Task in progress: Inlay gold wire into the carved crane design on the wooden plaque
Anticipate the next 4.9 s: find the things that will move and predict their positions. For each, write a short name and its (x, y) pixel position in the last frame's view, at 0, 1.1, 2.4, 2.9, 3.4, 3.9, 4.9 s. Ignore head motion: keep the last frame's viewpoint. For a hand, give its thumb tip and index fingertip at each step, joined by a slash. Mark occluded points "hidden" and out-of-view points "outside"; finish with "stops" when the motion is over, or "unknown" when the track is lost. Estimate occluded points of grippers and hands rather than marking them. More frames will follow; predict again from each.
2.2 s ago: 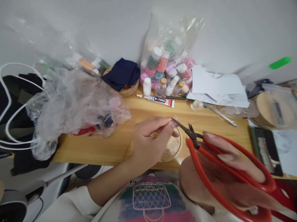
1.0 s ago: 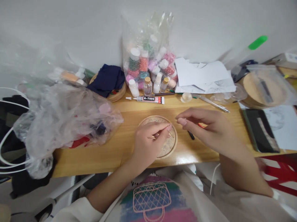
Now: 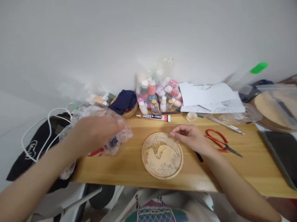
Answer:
left hand: (118, 129)/(126, 131) (151, 128)/(154, 125) (151, 130)/(155, 131) (151, 130)/(155, 131) (152, 130)/(156, 131) (152, 130)/(156, 131) (153, 131)/(153, 135)
right hand: (168, 134)/(171, 137) (167, 132)/(171, 134) (156, 137)/(157, 139) (156, 137)/(158, 139) (161, 137)/(163, 139) (162, 136)/(166, 138) (173, 132)/(172, 135)

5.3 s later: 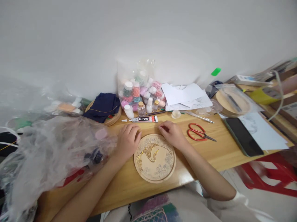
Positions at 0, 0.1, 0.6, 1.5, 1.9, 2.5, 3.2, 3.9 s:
B-7000 glue tube: (144, 119) (144, 119) (147, 120) (169, 123) (169, 125) (169, 125) (169, 125) (178, 119)
small white glue cap: (124, 121) (124, 121) (131, 124) (145, 130) (145, 130) (144, 129) stops
left hand: (139, 132)/(141, 132) (137, 129)/(141, 124) (140, 126)/(142, 122) (154, 132)/(150, 129) (153, 132)/(149, 131) (150, 130)/(148, 130) (148, 129)/(147, 131) (149, 127)/(148, 130)
right hand: (159, 128)/(158, 130) (160, 128)/(158, 130) (158, 129)/(157, 133) (174, 113)/(164, 121) (182, 110)/(165, 124) (187, 111)/(165, 123) (187, 111)/(164, 125) (195, 105)/(175, 117)

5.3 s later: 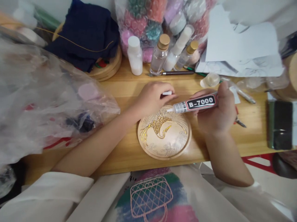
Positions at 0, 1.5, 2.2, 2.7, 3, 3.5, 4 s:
B-7000 glue tube: (200, 102) (183, 111) stops
right hand: (227, 75)/(193, 99) (192, 91)/(177, 108) (194, 89)/(179, 109) (194, 90)/(179, 109) (194, 89)/(178, 109) (196, 89)/(178, 106) (197, 89)/(178, 109)

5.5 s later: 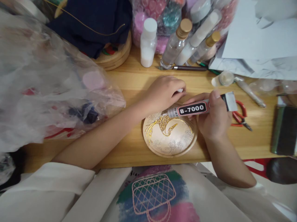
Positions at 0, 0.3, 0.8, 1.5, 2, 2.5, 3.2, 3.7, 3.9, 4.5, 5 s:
right hand: (211, 87)/(187, 107) (211, 89)/(186, 107) (211, 87)/(186, 107) (212, 87)/(189, 107) (210, 88)/(190, 109) (213, 88)/(188, 104) (213, 89)/(188, 104) (216, 90)/(189, 107) (217, 90)/(189, 108) (215, 92)/(192, 113) (217, 91)/(192, 112)

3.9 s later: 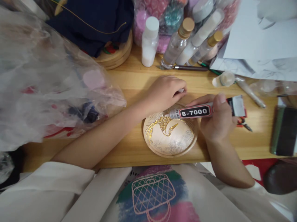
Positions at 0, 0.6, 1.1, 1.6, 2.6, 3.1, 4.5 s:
B-7000 glue tube: (197, 112) (196, 114) (197, 113) (207, 105) (223, 93) (217, 91) (280, 97)
small white glue cap: (181, 91) (182, 90) (181, 90) (179, 91) (170, 90) (173, 89) hidden
left hand: (182, 93)/(182, 95) (182, 94)/(183, 95) (183, 94)/(183, 96) (181, 94)/(184, 95) (179, 91)/(184, 90) (178, 91)/(187, 77) unknown
right hand: (218, 90)/(190, 108) (217, 92)/(193, 113) (218, 91)/(193, 112) (231, 79)/(198, 101) (251, 68)/(220, 91) (246, 68)/(212, 87) outside/(271, 87)

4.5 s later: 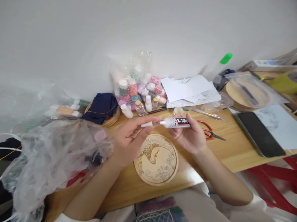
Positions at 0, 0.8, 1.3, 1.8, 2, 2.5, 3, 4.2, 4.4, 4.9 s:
B-7000 glue tube: (180, 122) (180, 123) (182, 122) (182, 123) (175, 125) (154, 121) (152, 121) stops
small white glue cap: (147, 125) (149, 126) (147, 125) (147, 124) (143, 127) hidden hidden (130, 123) stops
black tweezers: hidden hidden hidden hidden hidden hidden (188, 143) (166, 133) (172, 142) (166, 143)
left hand: (152, 127)/(157, 119) (152, 128)/(161, 120) (150, 126)/(157, 121) (151, 126)/(156, 121) (153, 130)/(153, 117) (147, 126)/(149, 121) (146, 127)/(149, 124) (148, 132)/(154, 133) stops
right hand: (184, 114)/(175, 119) (184, 113)/(175, 119) (188, 113)/(178, 118) (188, 114)/(178, 119) (179, 116)/(170, 122) (178, 111)/(171, 116) (181, 122)/(182, 125) (158, 136)/(158, 128) (156, 138)/(158, 144) (153, 144)/(153, 141)

